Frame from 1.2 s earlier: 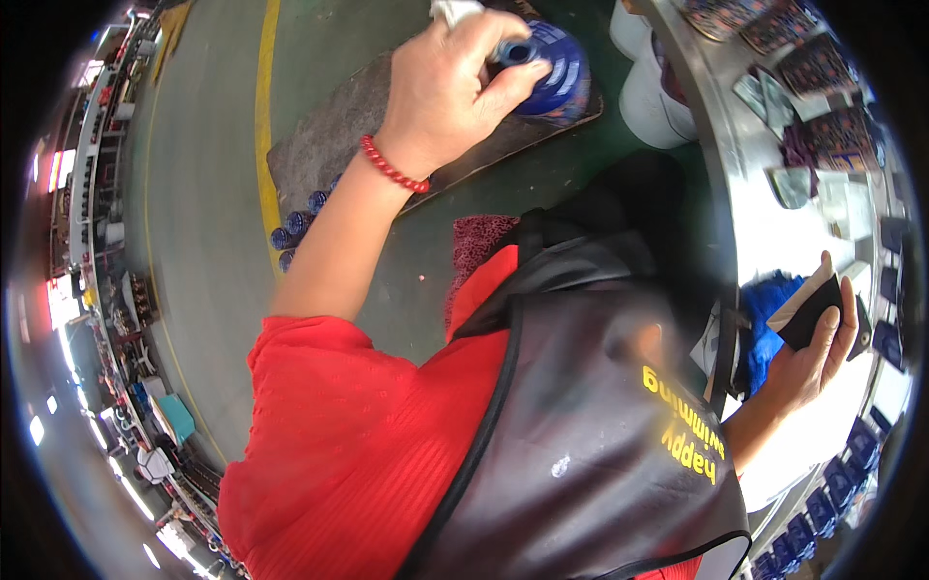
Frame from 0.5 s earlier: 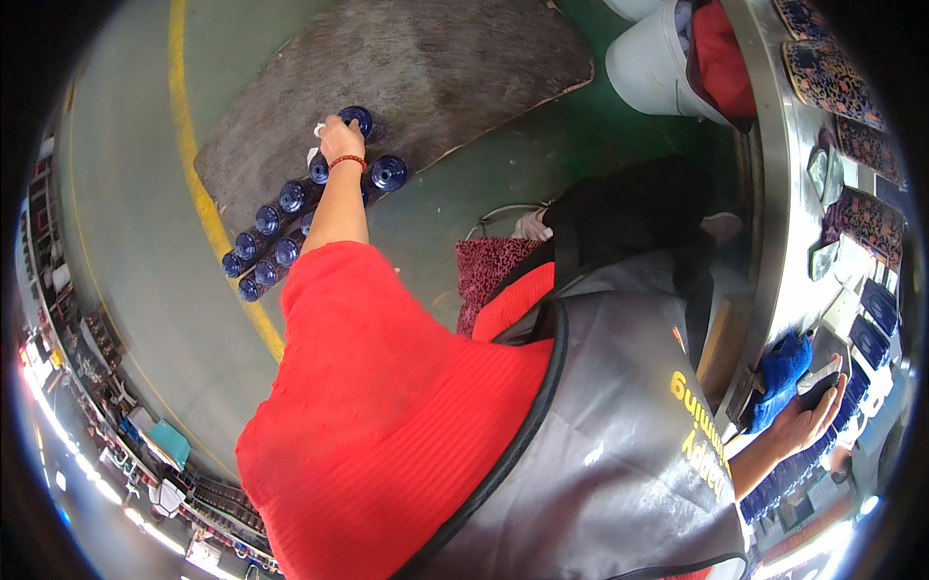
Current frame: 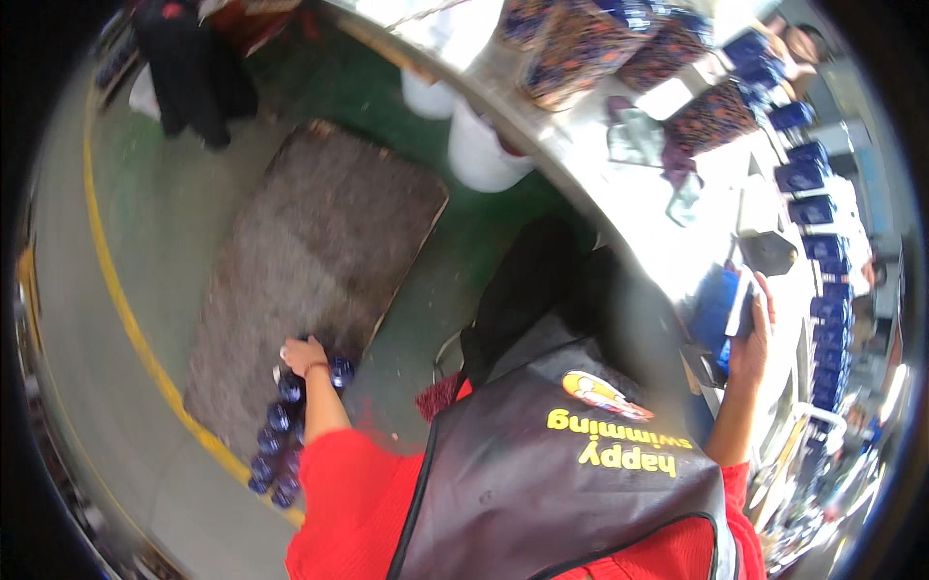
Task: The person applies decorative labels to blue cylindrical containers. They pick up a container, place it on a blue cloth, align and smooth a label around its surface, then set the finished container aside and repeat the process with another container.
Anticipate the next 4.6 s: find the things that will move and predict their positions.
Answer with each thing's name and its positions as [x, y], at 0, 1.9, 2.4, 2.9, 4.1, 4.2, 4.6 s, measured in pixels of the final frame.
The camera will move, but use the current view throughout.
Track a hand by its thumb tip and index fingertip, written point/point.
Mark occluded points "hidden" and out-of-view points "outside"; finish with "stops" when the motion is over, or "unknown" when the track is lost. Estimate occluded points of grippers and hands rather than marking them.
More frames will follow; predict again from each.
glossy dark blue bottle: hidden hidden [807, 333] [794, 309] [801, 301] stops
white cover sheet: hidden [818, 320] [818, 320] [818, 320] [790, 382] [792, 386] [809, 355]
left hand: [312, 335]/[292, 339] [759, 264]/[775, 214] [818, 312]/[805, 289] [792, 262]/[785, 277] [729, 407]/[742, 398] [732, 401]/[741, 395] [812, 302]/[817, 290]

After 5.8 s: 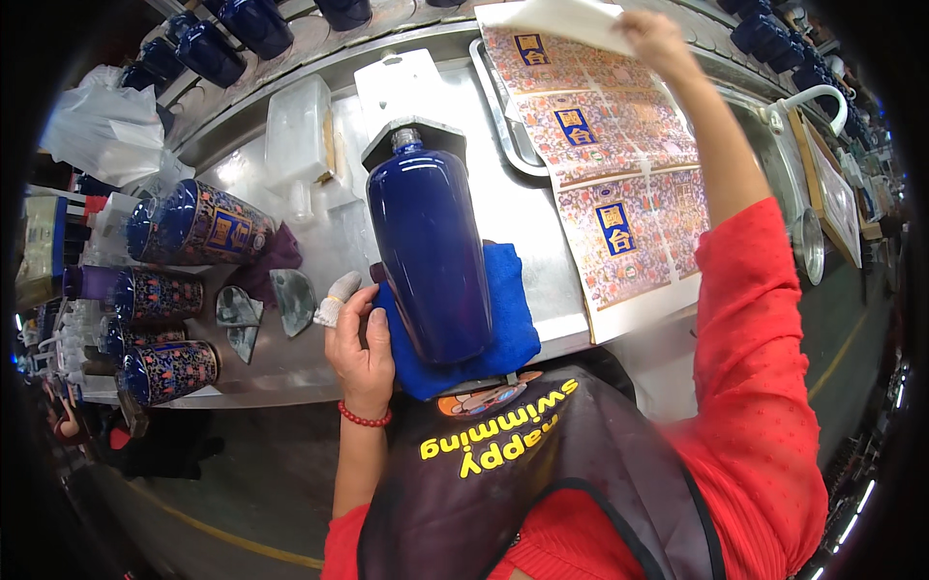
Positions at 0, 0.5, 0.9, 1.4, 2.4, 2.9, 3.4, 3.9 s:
white cover sheet: [559, 19] [652, 72] [822, 217] [688, 363] [666, 366] stops
small steel bowl: [811, 244] [811, 244] [811, 244] [811, 244] [769, 153] [698, 109] [726, 125] [730, 127]
left hand: [375, 310]/[368, 287] [367, 303]/[368, 283] [349, 300]/[353, 280] [329, 298]/[337, 282] [341, 304]/[353, 287] [350, 305]/[359, 286] [349, 304]/[361, 286] [337, 304]/[351, 289]
right hand: [625, 37]/[614, 31] [718, 5]/outside [860, 265]/[861, 251] [746, 358]/[748, 361] [772, 191]/[773, 189] [715, 150]/[716, 142] [735, 166]/[739, 157] [745, 162]/[746, 149]

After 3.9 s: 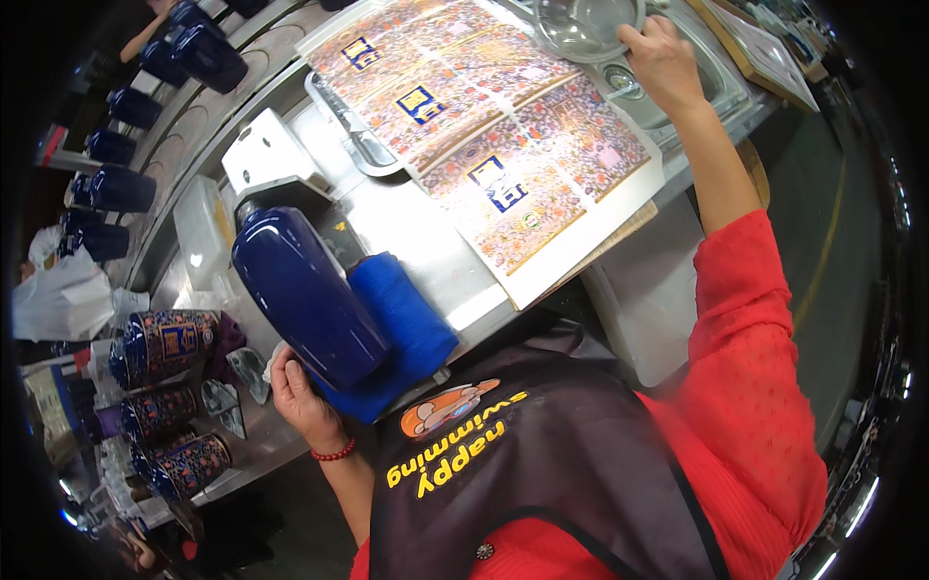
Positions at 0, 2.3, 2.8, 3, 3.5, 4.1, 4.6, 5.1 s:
small steel bowl: [588, 20] [681, 51] [687, 61] [687, 61] [653, 33] outside [648, 30] [612, 33]
right hand: [630, 49]/[625, 36] [671, 60]/[670, 70] [678, 62]/[676, 78] [673, 64]/[675, 77] [647, 49]/[657, 49] outside [648, 49]/[660, 43] [623, 62]/[627, 47]

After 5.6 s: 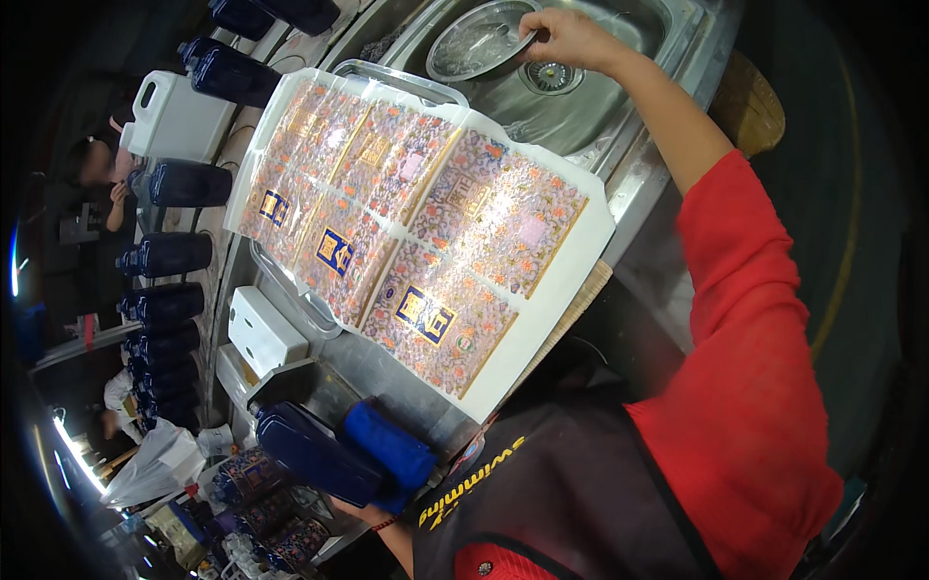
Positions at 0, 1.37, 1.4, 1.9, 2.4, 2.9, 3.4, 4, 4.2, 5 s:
small steel bowl: [482, 42] [601, 21] [599, 23] [585, 26] [548, 29] [492, 43] [467, 13] outside outside [693, 46]
right hand: [524, 61]/[523, 44] [640, 38]/[642, 22] [640, 41]/[642, 25] [633, 52]/[631, 37] [594, 61]/[593, 43] [531, 69]/[520, 52] [509, 44]/[508, 25] outside outside [716, 72]/[698, 28]

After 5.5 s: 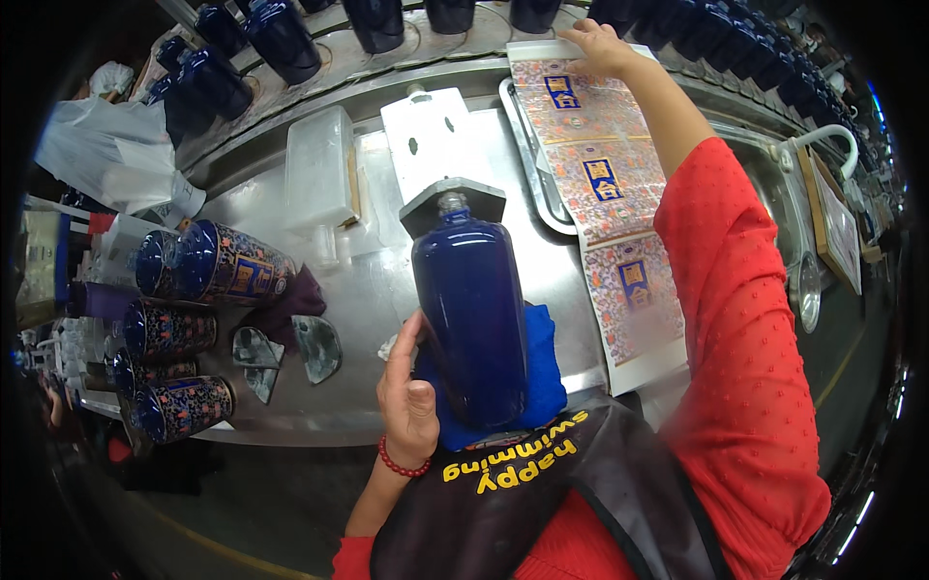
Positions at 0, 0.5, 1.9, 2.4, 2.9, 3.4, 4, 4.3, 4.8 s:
glossy dark blue bottle: [469, 316] [469, 316] [478, 319] [481, 296] [472, 286] stops
floral decal label with blue and gold logo: [563, 96] [561, 87] [620, 120] [660, 192] [680, 248] [669, 299] [647, 409] [656, 453] [580, 579]
left hand: [423, 387]/[411, 310] [422, 374]/[417, 313] [498, 413]/[425, 317] [477, 396]/[423, 299] [502, 375]/[484, 332] [500, 384]/[422, 323] [491, 405]/[470, 337] [495, 379]/[425, 324] [499, 384]/[427, 327]
right hand: [573, 64]/[563, 30] [561, 54]/[565, 40] [630, 65]/[639, 64] [658, 86]/[667, 86] [679, 111]/[689, 107] [668, 116]/[683, 119] [665, 121]/[683, 127] [664, 147]/[687, 149] [643, 277]/[686, 269]

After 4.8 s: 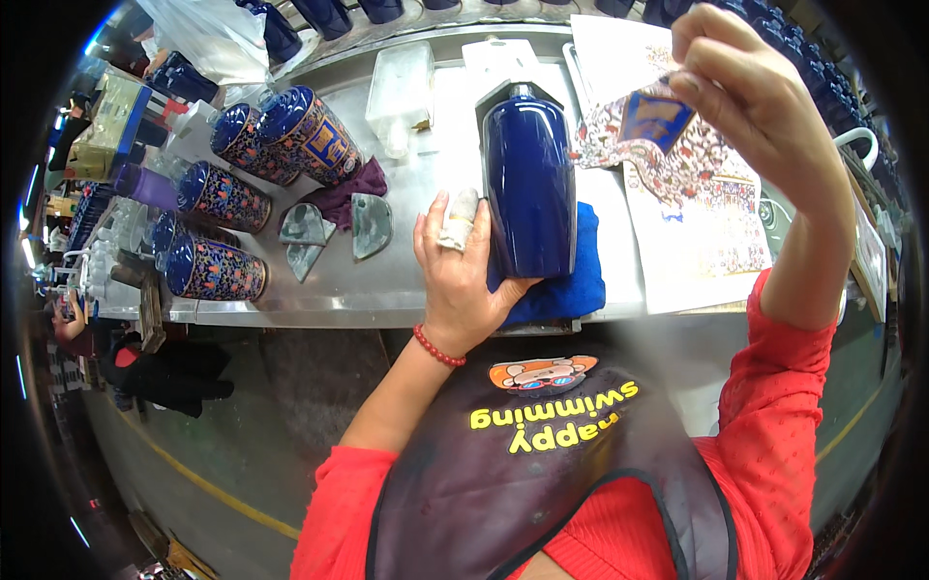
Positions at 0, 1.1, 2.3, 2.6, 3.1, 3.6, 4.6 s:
glossy dark blue bottle: [528, 186] [531, 205] [531, 205] [531, 205] [533, 205] [532, 201] [538, 212]
floral decal label with blue and gold logo: [653, 133] [646, 178] [537, 194] [536, 187] [535, 197] stops
left hand: [541, 276]/[482, 205] [643, 178]/[629, 137] [492, 126]/[487, 137] [520, 193]/[492, 127] [530, 240]/[500, 148] [523, 229]/[488, 138] [522, 228]/[488, 141]
right hand: [657, 80]/[689, 84] [669, 160]/[675, 141] [570, 127]/[581, 132] [577, 173]/[574, 126] [562, 228]/[565, 160] [565, 224]/[566, 152] [565, 222]/[569, 142]

